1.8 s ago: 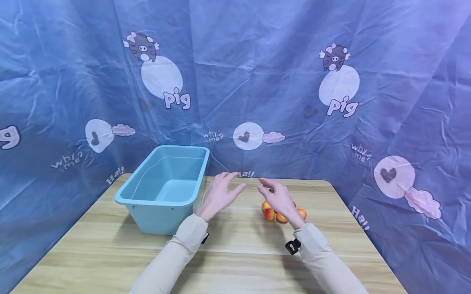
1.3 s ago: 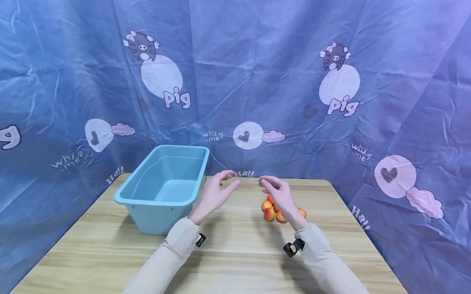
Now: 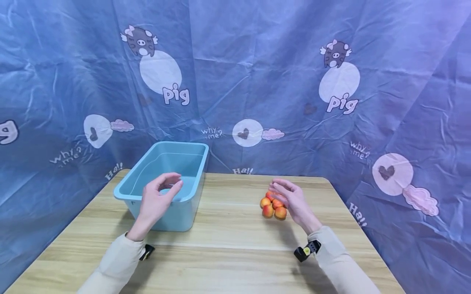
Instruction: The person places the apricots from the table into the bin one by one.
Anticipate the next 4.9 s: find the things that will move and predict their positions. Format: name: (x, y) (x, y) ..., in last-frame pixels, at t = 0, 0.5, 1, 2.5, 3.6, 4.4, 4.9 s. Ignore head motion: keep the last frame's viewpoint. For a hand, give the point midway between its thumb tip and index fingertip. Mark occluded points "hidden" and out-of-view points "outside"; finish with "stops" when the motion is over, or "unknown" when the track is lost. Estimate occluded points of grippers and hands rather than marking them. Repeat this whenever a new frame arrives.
orange-red apricot: (299, 211) (299, 211) (299, 211) (298, 212) (295, 194) (262, 191) (245, 185)
left hand: (185, 180) (168, 193) (158, 203) (159, 206) stops
right hand: (278, 184) (289, 187) (301, 192) (302, 214) (299, 196) (267, 192) (249, 186)

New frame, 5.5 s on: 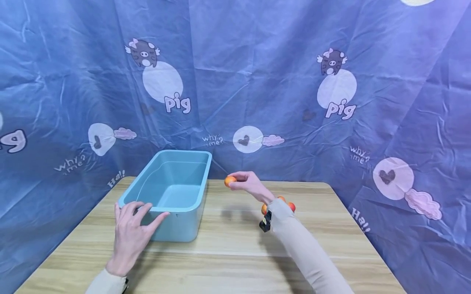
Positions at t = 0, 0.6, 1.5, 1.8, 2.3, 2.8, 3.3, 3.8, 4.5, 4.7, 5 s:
orange-red apricot: (230, 181) (214, 165) (186, 163) (186, 164) (188, 163) (170, 205) hidden hidden hidden hidden hidden
right hand: (232, 183) (215, 166) (187, 163) (187, 166) (189, 164) (192, 162) (205, 163) (218, 171) (240, 178) (248, 180) (261, 182)

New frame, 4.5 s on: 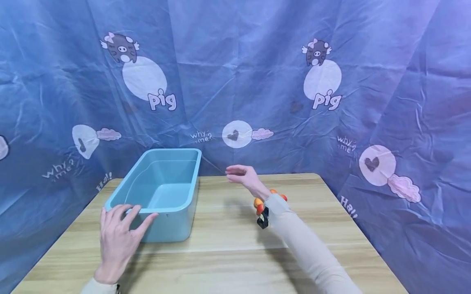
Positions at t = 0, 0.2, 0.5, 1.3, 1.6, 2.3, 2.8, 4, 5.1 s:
orange-red apricot: (284, 198) (284, 198) (284, 198) (284, 198) (284, 198) (280, 200) (281, 200) (280, 188) (265, 179)
right hand: (231, 174) (239, 176) (252, 177) (281, 187) (286, 195) (283, 204) (284, 204) (285, 189) (268, 181)

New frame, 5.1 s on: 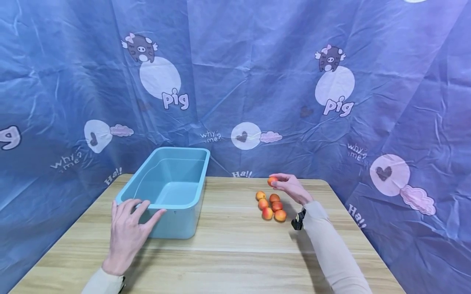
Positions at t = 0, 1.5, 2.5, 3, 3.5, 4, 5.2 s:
orange-red apricot: (272, 181) (239, 170) (216, 162) (201, 158) (188, 155) (183, 161) (190, 182)
right hand: (276, 183) (240, 172) (218, 164) (203, 159) (190, 156) (183, 162) (194, 158)

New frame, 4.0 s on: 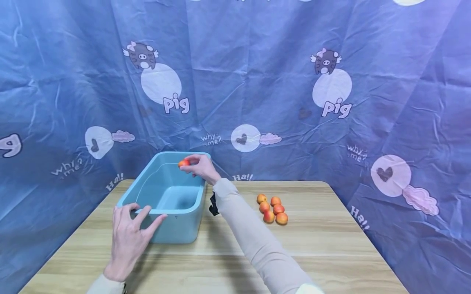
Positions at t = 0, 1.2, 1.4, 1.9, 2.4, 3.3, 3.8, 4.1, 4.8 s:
orange-red apricot: (183, 164) (190, 185) stops
right hand: (183, 165) (194, 161) (197, 162) (207, 169) (219, 173) (248, 181) (261, 186) (269, 192) (286, 211)

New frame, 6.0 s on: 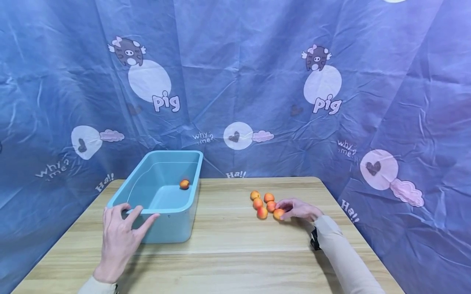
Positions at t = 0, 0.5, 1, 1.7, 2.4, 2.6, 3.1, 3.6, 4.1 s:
orange-red apricot: (279, 214) (281, 210) (279, 195) (258, 187) (239, 184) (233, 183) (221, 172) (209, 168) (191, 159)
right hand: (283, 216) (285, 213) (282, 198) (261, 189) (242, 186) (237, 184) (224, 173) (211, 170) (193, 161)

